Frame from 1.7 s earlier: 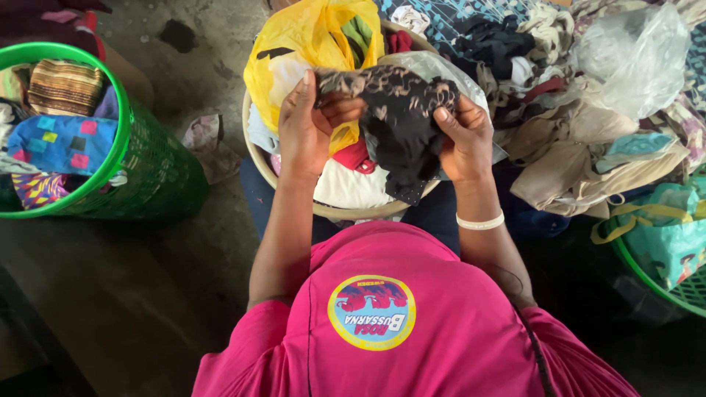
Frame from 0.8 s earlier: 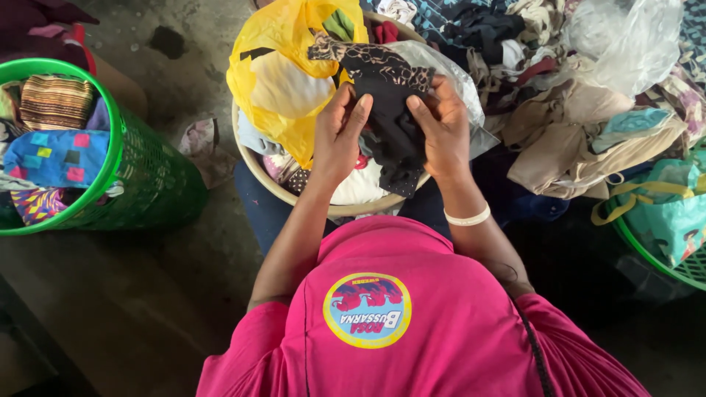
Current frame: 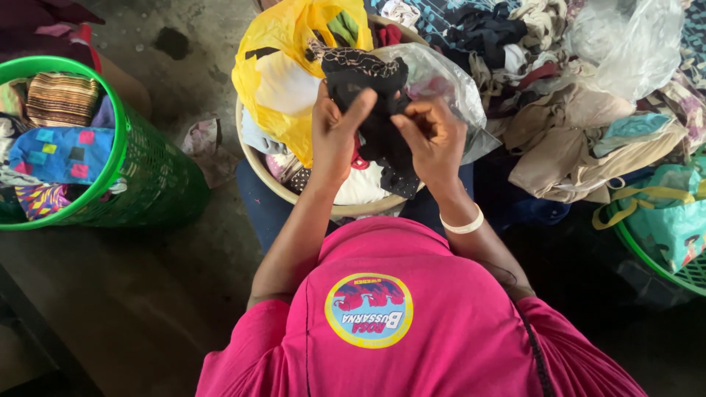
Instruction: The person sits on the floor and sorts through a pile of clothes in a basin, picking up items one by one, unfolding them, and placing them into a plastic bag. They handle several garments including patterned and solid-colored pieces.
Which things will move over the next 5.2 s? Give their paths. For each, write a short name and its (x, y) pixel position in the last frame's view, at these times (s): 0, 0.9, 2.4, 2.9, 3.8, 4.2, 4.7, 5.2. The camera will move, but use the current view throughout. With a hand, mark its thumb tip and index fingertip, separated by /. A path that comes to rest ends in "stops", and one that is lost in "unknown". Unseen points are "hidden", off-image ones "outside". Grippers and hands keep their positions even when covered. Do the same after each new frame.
black and beige lace bra: (370, 99) (359, 103) (336, 79) (315, 70) (343, 53) (411, 80) (420, 93) (375, 125)
left hand: (370, 93)/(357, 74) (368, 100)/(349, 82) (342, 104)/(317, 47) (317, 120)/(302, 49) (240, 94)/(254, 82) (298, 129)/(310, 111) (357, 123)/(334, 84) (319, 83)/(326, 101)
right hand: (390, 116)/(406, 114) (380, 144)/(377, 133) (398, 144)/(393, 121) (384, 135)/(378, 135) (444, 86)/(452, 75) (499, 66)/(504, 41) (462, 91)/(465, 64) (428, 110)/(437, 92)

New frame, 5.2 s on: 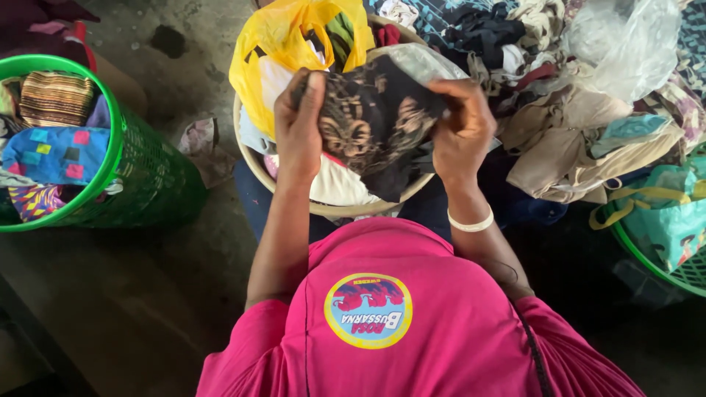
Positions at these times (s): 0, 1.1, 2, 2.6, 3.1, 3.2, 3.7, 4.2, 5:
black and beige lace bra: (373, 121) (384, 120) (374, 137) (373, 138) (386, 143) (391, 147) (392, 138) (399, 134) (371, 151)
left hand: (315, 79)/(323, 96) (335, 100)/(325, 80) (366, 89)/(350, 121) (359, 90)/(366, 114) (384, 109)/(387, 116) (391, 116)/(391, 120) (386, 118)/(392, 97) (387, 122)/(402, 98) (385, 112)/(358, 64)
right hand: (426, 106)/(436, 88) (440, 116)/(446, 78) (392, 123)/(397, 130) (406, 125)/(403, 138) (402, 108)/(401, 106) (415, 102)/(409, 107) (424, 98)/(415, 92) (458, 87)/(436, 88) (397, 123)/(397, 124)

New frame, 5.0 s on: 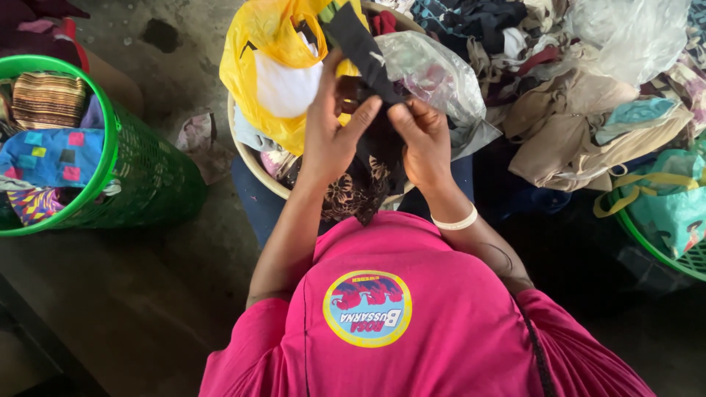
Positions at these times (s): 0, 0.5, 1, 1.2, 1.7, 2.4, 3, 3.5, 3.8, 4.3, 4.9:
black and beige lace bra: (366, 143) (362, 149) (365, 150) (365, 150) (361, 151) (362, 162) (366, 151) (365, 146) (364, 147) (353, 159) (373, 121)
left hand: (378, 102)/(349, 52) (373, 107)/(367, 87) (339, 88)/(347, 56) (356, 105)/(344, 50) (353, 95)/(345, 68) (363, 104)/(363, 101) (352, 99)/(348, 102) (341, 90)/(337, 96) (329, 84)/(335, 99) (316, 65)/(331, 72) (317, 106)/(322, 73)
right hand: (392, 113)/(393, 114) (395, 114)/(401, 103) (417, 96)/(404, 93) (422, 95)/(408, 95) (398, 120)/(397, 104) (409, 102)/(377, 105) (443, 88)/(426, 78) (456, 92)/(433, 84) (454, 90)/(432, 83) (382, 155)/(367, 138) (430, 95)/(425, 85)

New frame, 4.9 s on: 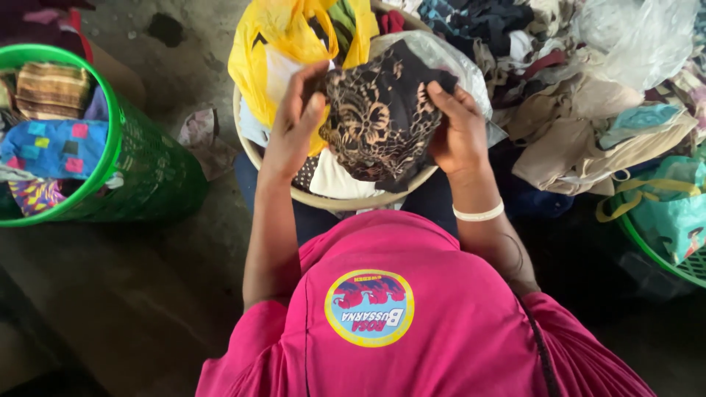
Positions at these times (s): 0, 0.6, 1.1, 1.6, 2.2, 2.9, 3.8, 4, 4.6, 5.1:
black and beige lace bra: (377, 116) (361, 76) (367, 86) (382, 101) (388, 130) (376, 88) (330, 64) (322, 59) (274, 41) (353, 87)
left hand: (323, 98)/(327, 66) (352, 115)/(348, 96) (380, 131)/(365, 97) (390, 123)/(367, 114) (368, 96)/(358, 82) (358, 95)/(351, 89) (301, 81)/(292, 51) (294, 83)/(270, 49) (248, 68)/(213, 36) (311, 76)/(300, 55)
right hand: (435, 91)/(430, 81) (438, 82)/(413, 88) (384, 136)/(392, 104) (420, 110)/(440, 117) (381, 151)/(396, 96) (392, 126)/(400, 83) (407, 136)/(409, 82) (383, 143)/(398, 118) (382, 167)/(378, 141) (405, 139)/(418, 116)

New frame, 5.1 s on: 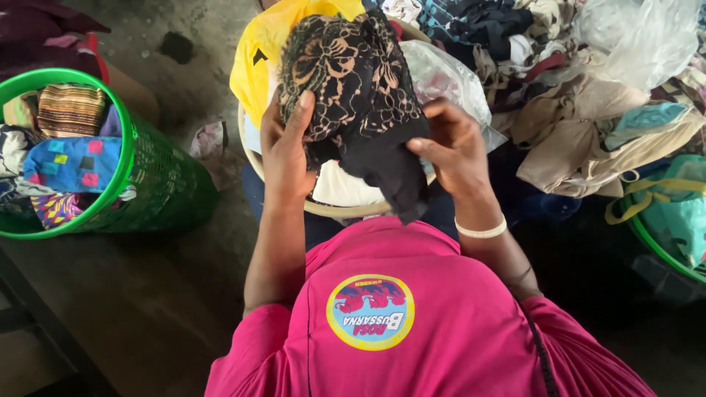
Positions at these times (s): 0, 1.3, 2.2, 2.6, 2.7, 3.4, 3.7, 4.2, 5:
black and beige lace bra: (353, 97) (360, 118) (385, 105) (405, 125) (394, 153) (484, 135) (418, 124) (373, 100) (410, 114)
clear plastic bag: (447, 86) (447, 86) (447, 86) (447, 86) (447, 86) (425, 88) (440, 93) (422, 82) (439, 96)
left hand: (311, 89)/(301, 69) (334, 116)/(336, 103) (415, 153)/(424, 142) (407, 160)/(367, 98) (394, 168)/(375, 124) (362, 90)/(350, 78) (367, 100)/(365, 78) (343, 97)/(332, 74) (379, 106)/(358, 99)
right hand: (406, 146)/(418, 123) (398, 150)/(405, 104) (408, 123)/(418, 99) (413, 141)/(427, 115) (404, 172)/(415, 145) (492, 149)/(509, 134) (431, 129)/(448, 99) (386, 107)/(381, 85) (382, 132)/(377, 121)

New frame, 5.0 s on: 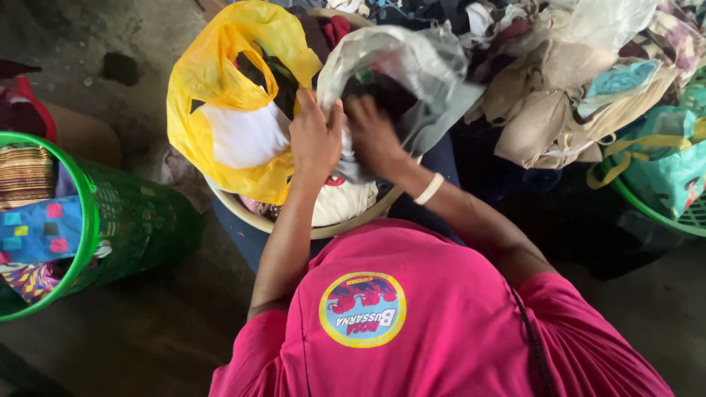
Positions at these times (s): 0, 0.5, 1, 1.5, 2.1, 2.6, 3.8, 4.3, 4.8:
black and beige lace bra: (377, 99) (376, 106) (376, 111) (371, 130) (365, 151) (390, 109) (390, 109) (390, 109) hidden
clear plastic bag: (395, 86) (396, 95) (400, 97) (409, 105) (384, 100) (402, 81) stops
plain black garment: hidden hidden hidden hidden hidden outside outside outside (517, 59)
left hand: (338, 102)/(315, 98) (336, 110)/(318, 99) (333, 119)/(332, 83) (428, 83)/(420, 38) (392, 80)/(379, 59) outside unknown
right hand: (349, 126)/(341, 116) (339, 133)/(337, 123) (356, 147)/(345, 123) (394, 130)/(401, 95) (380, 137)/(379, 115) outside outside unknown

